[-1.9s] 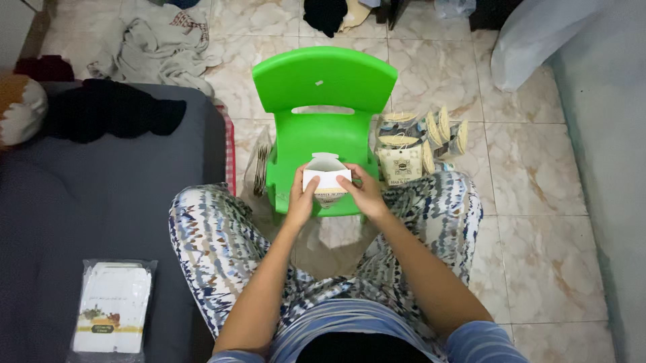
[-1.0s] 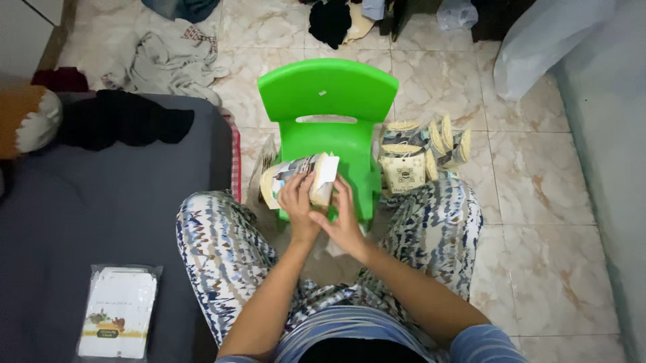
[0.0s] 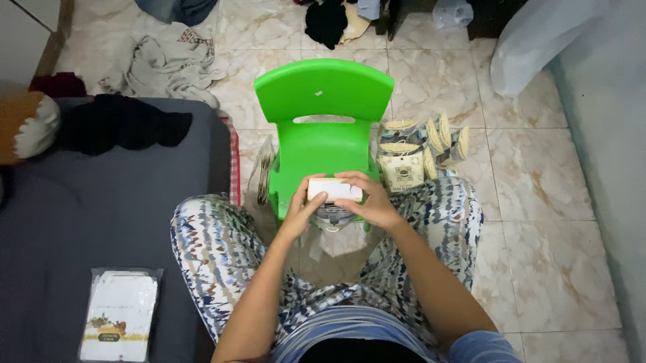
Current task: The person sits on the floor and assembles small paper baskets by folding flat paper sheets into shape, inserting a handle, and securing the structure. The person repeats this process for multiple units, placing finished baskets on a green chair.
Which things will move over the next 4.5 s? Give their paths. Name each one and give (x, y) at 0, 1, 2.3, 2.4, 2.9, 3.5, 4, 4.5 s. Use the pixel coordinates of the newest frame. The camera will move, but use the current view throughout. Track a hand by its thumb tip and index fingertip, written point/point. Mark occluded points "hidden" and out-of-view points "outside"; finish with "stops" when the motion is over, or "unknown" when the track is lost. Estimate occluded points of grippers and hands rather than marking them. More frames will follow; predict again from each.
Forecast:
printed paper basket with string handle: (334, 198) (332, 191) (315, 177) (315, 177) (313, 176) (328, 182) (324, 190) (324, 192)
right hand: (336, 204)/(337, 184) (335, 187)/(346, 170) (340, 186)/(349, 183) (340, 187)/(350, 184) (340, 184)/(350, 175) (337, 184)/(351, 164) (332, 192)/(337, 174) (331, 192)/(335, 177)

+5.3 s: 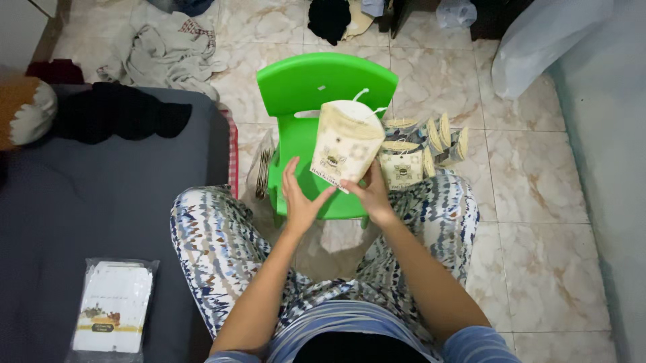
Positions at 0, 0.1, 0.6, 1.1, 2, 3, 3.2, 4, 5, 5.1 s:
printed paper basket with string handle: (346, 144) (340, 147) (299, 168) (327, 193) (312, 168) (309, 168) (311, 169) (324, 173) (323, 183) (323, 182)
left hand: (335, 188)/(296, 156) (339, 192)/(297, 158) (320, 191)/(281, 159) (317, 217)/(322, 177) (331, 188)/(281, 161) (331, 182)/(281, 164) (336, 189)/(281, 166) (317, 181)/(302, 165) (316, 177)/(305, 172) (314, 178)/(305, 171)
right hand: (342, 181)/(361, 152) (336, 185)/(360, 155) (319, 210)/(328, 175) (339, 199)/(344, 154) (331, 190)/(346, 166) (315, 215)/(314, 208) (327, 196)/(354, 174) (335, 180)/(340, 166) (333, 178)/(336, 173) (335, 176)/(336, 173)

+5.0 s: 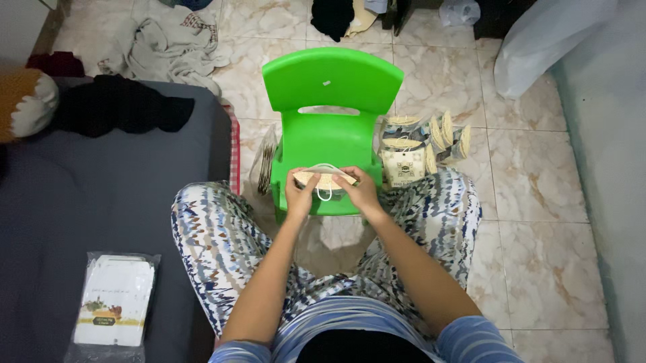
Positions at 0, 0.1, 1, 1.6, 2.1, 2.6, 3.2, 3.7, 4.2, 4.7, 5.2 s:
printed paper basket with string handle: (325, 182) (325, 181) (347, 186) (336, 187) (328, 175) (324, 182) (323, 193) (329, 194) (333, 199) (331, 205) (331, 214)
left hand: (318, 175)/(306, 170) (316, 176)/(307, 169) (348, 215)/(336, 177) (357, 225)/(320, 160) (332, 199)/(323, 164) (317, 197)/(325, 172) (329, 187)/(326, 179) (326, 182)/(322, 179) (326, 188)/(323, 184) (328, 194)/(321, 189) (330, 199)/(325, 194)
right hand: (335, 177)/(338, 172) (337, 175)/(338, 172) (359, 162)/(355, 153) (342, 174)/(336, 159) (341, 181)/(345, 153) (333, 186)/(331, 178) (337, 181)/(339, 176) (333, 183)/(335, 173) (344, 183)/(336, 175) (334, 196)/(326, 188) (333, 199)/(331, 196)

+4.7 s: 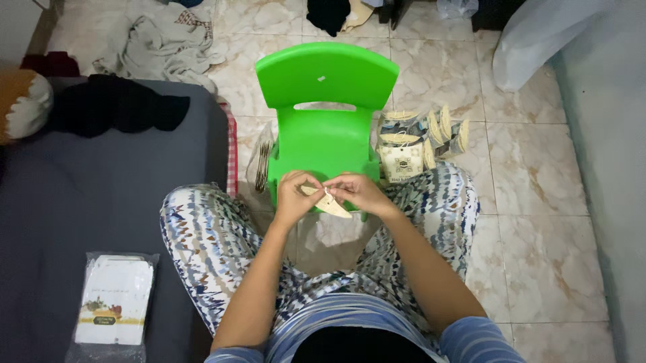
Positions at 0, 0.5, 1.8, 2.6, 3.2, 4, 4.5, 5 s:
printed paper basket with string handle: (327, 202) (327, 210) (332, 203) (326, 185) (323, 187) (317, 186) stops
left hand: (323, 190)/(317, 186) (326, 196)/(321, 190) (324, 194)/(326, 189) (314, 174)/(317, 168) (311, 199)/(313, 175) (300, 184)/(303, 176) (315, 185)/(309, 176) (315, 182)/(311, 174)
right hand: (330, 192)/(322, 185) (329, 195)/(327, 193) (339, 181)/(342, 168) (342, 164)/(341, 156) (333, 197)/(332, 171) (337, 193)/(337, 177) (338, 192)/(341, 179) (335, 189)/(333, 175)

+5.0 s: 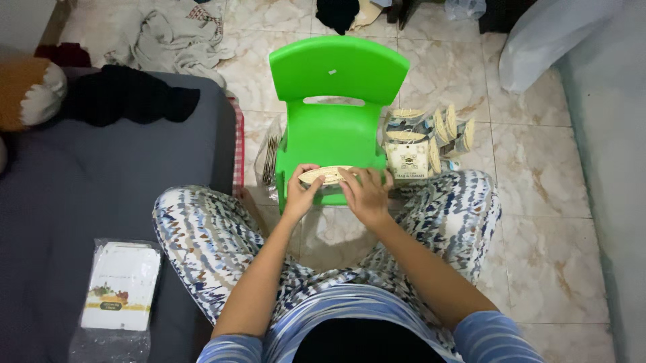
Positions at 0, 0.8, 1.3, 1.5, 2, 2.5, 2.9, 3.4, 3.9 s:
printed paper basket with string handle: (327, 177) (339, 195) (332, 188) (330, 181) (337, 127) (332, 112) (332, 117) (333, 121) (334, 123)
left hand: (322, 178)/(318, 169) (331, 193)/(330, 184) (327, 180)/(323, 179) (325, 171)/(320, 171) (301, 116)/(302, 117) (311, 115)/(304, 118) (314, 118)/(303, 122) (318, 121)/(303, 124) (320, 124)/(306, 126)
right hand: (342, 185)/(341, 171) (348, 170)/(350, 163) (344, 196)/(348, 163) (339, 196)/(350, 161) (349, 136)/(358, 117) (341, 123)/(354, 106) (344, 128)/(356, 111) (342, 134)/(351, 109) (343, 138)/(351, 114)

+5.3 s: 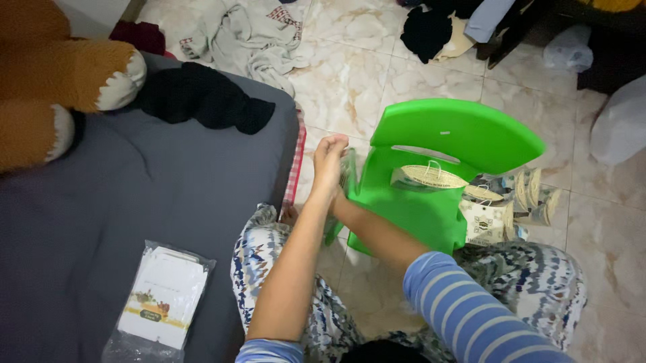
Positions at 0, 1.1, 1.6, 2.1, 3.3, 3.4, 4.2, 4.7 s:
printed paper basket sheet: (347, 176) (385, 194) (468, 241) (466, 260) (453, 251) (457, 250) (453, 243) (459, 253)
left hand: (343, 140)/(343, 140) (370, 148)/(368, 142) (450, 288)/(453, 197) (464, 314)/(457, 214) (446, 259)/(444, 238) (447, 261)/(444, 235) (451, 279)/(446, 227) (451, 279)/(449, 225)
right hand: (311, 188)/(311, 185) (403, 217)/(387, 210) (501, 271)/(495, 269) (501, 289)/(504, 268) (454, 262)/(466, 245) (458, 268)/(473, 243) (443, 277)/(480, 271) (436, 281)/(463, 260)

